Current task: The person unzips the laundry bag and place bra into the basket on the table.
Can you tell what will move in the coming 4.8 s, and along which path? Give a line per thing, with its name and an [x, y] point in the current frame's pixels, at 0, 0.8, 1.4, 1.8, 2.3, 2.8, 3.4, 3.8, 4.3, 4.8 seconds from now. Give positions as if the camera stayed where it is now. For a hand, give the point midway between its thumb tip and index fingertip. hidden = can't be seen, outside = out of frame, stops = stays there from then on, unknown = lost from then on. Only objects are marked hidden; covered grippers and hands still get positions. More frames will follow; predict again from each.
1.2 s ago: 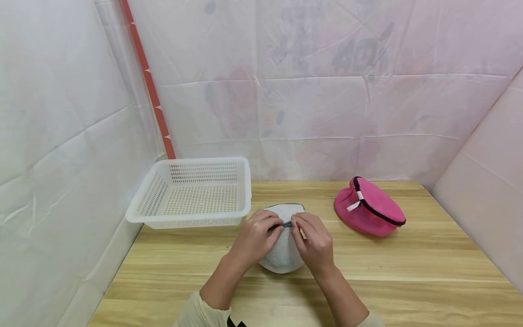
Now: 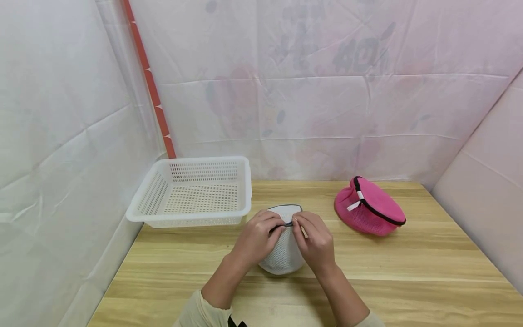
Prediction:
left hand: [294, 229] [296, 233] [295, 232] [296, 233] [287, 227] [290, 239] [288, 259] [292, 260] [294, 248] [297, 250]
right hand: [303, 221] [306, 217] [302, 221] [299, 230] [305, 222] [320, 214] [326, 215] [312, 224] [318, 219] [317, 219]

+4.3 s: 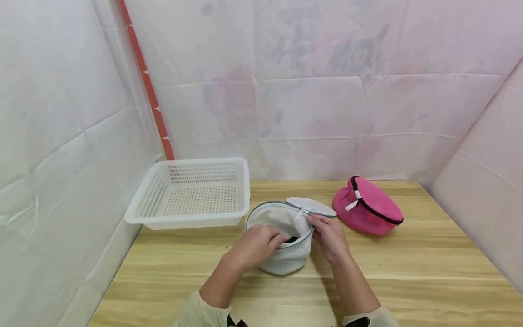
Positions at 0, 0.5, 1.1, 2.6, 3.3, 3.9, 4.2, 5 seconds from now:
white mesh laundry bag: [283, 237] [284, 240] [285, 233] [282, 230] [280, 226] [280, 224] [280, 223] [276, 196]
black bra: [292, 240] [292, 241] [292, 240] [289, 209] [234, 178] [230, 195] [233, 198] [229, 201]
left hand: [292, 248] [296, 250] [296, 249] [299, 215] [244, 182] [238, 204] [240, 202] [234, 197]
right hand: [316, 219] [315, 219] [317, 218] [319, 216] [317, 218] [314, 221] [315, 218] [308, 200]

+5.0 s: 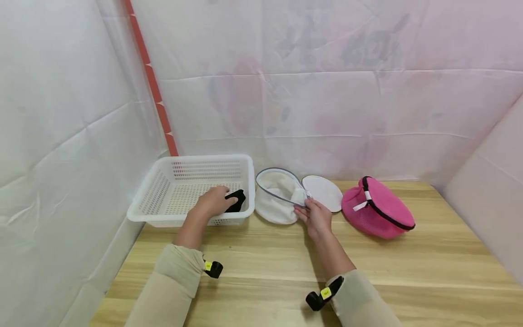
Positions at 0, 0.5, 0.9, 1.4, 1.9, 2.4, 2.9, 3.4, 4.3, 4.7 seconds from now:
pink mesh laundry bag: [377, 209] [377, 209] [377, 209] [377, 209] [373, 209] [372, 214] [358, 229] [320, 236] [303, 229] [303, 230]
left hand: [239, 195] [246, 191] [252, 192] [274, 208] [293, 224] [300, 234] [298, 234] [294, 229] [298, 223] [302, 224]
right hand: [314, 201] [309, 201] [322, 200] [369, 198] [390, 209] [398, 213] [383, 223] [332, 233] [311, 229] [310, 231]

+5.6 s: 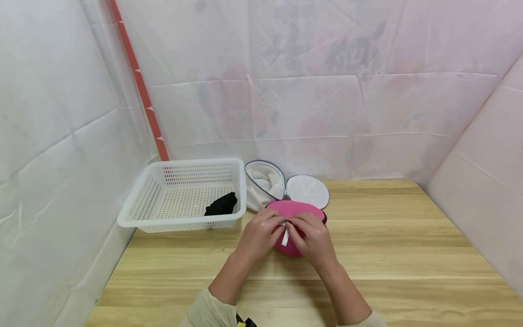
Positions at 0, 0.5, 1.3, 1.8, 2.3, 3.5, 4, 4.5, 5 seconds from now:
right hand: [295, 225] [297, 224] [301, 224] [305, 223] [308, 222] [301, 225] [303, 223] stops

